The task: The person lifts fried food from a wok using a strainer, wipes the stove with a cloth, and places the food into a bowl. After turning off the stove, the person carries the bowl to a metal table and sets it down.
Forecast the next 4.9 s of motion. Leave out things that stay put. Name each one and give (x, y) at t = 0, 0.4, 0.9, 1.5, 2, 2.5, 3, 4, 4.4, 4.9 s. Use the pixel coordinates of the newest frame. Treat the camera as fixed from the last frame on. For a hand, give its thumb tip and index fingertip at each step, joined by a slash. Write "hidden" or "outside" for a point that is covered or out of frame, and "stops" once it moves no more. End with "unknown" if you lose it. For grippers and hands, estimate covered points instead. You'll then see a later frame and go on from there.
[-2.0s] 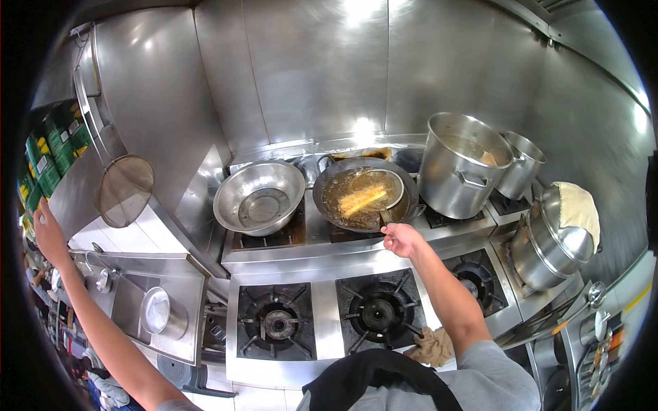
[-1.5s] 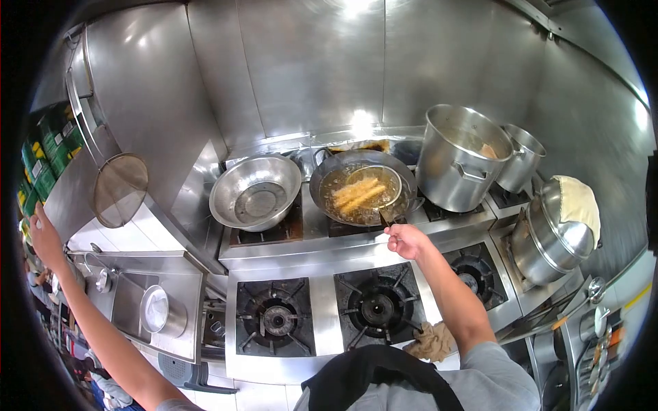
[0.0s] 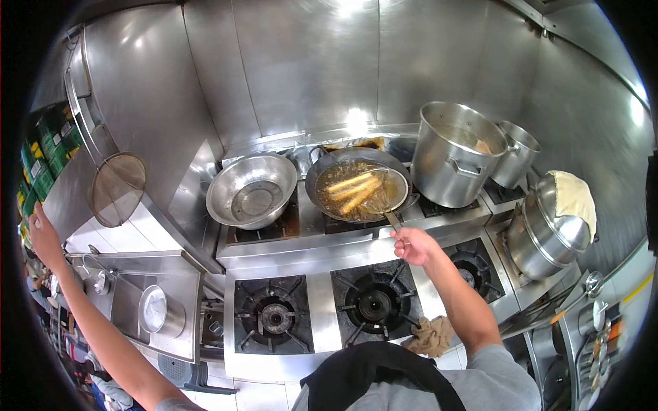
metal skimmer strainer: (383, 192) (373, 194) (363, 193) (369, 197) stops
right hand: (396, 234)/(396, 234) (389, 221)/(387, 224) (379, 221)/(376, 224) (423, 317)/(426, 317) (429, 334)/(431, 333) stops

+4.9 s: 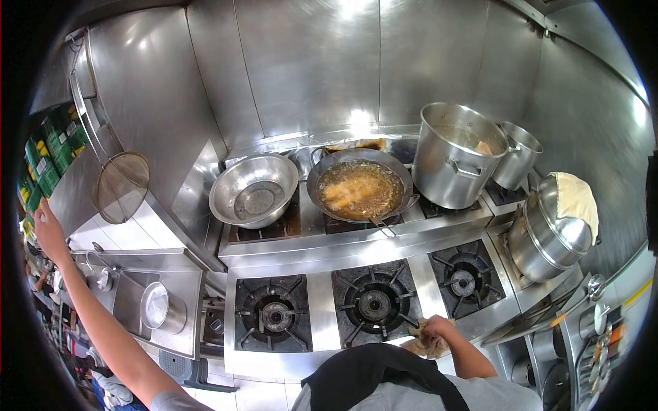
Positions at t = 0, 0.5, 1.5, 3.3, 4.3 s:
metal skimmer strainer: (369, 197) (369, 197) (369, 197) (369, 197) (381, 190)
right hand: (427, 332)/(428, 334) (428, 332)/(428, 333) (429, 333)/(430, 334) (406, 285)/(406, 293) (378, 229)/(380, 230)

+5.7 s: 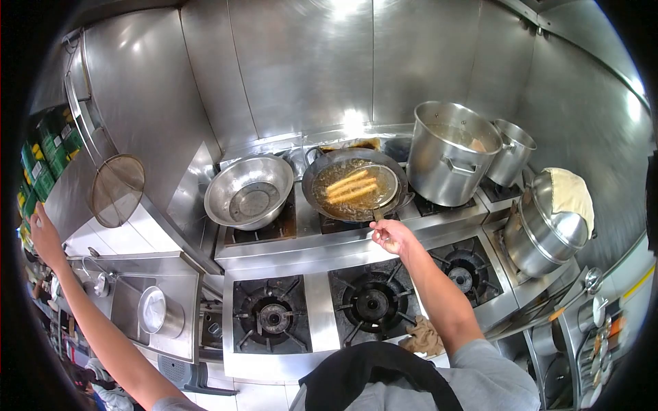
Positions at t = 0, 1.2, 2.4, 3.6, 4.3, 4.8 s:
right hand: (375, 226)/(375, 225) (422, 334)/(429, 333) stops

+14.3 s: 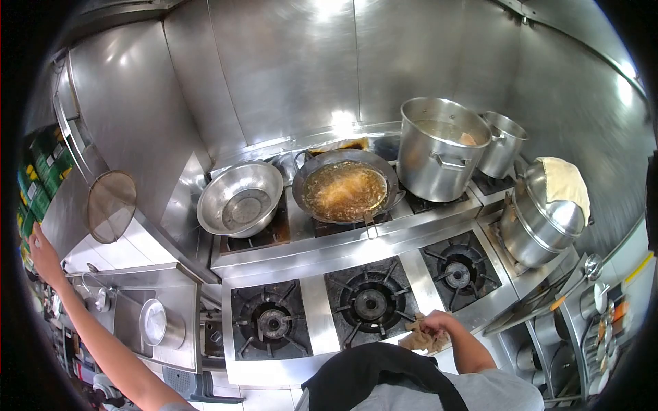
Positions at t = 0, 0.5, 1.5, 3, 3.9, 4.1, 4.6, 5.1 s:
metal skimmer strainer: (363, 193) (363, 193) (363, 193) (363, 193) (364, 194) (369, 188) (369, 185) (378, 178)
brown cloth: (424, 338) (424, 338) (424, 337) (406, 300) stops
right hand: (423, 329)/(427, 330) (423, 330)/(427, 332) (421, 330)/(427, 326) (385, 229)/(373, 240) (366, 231)/(365, 229) (368, 229)/(368, 228) (369, 224)/(369, 224) (379, 226)/(381, 228)

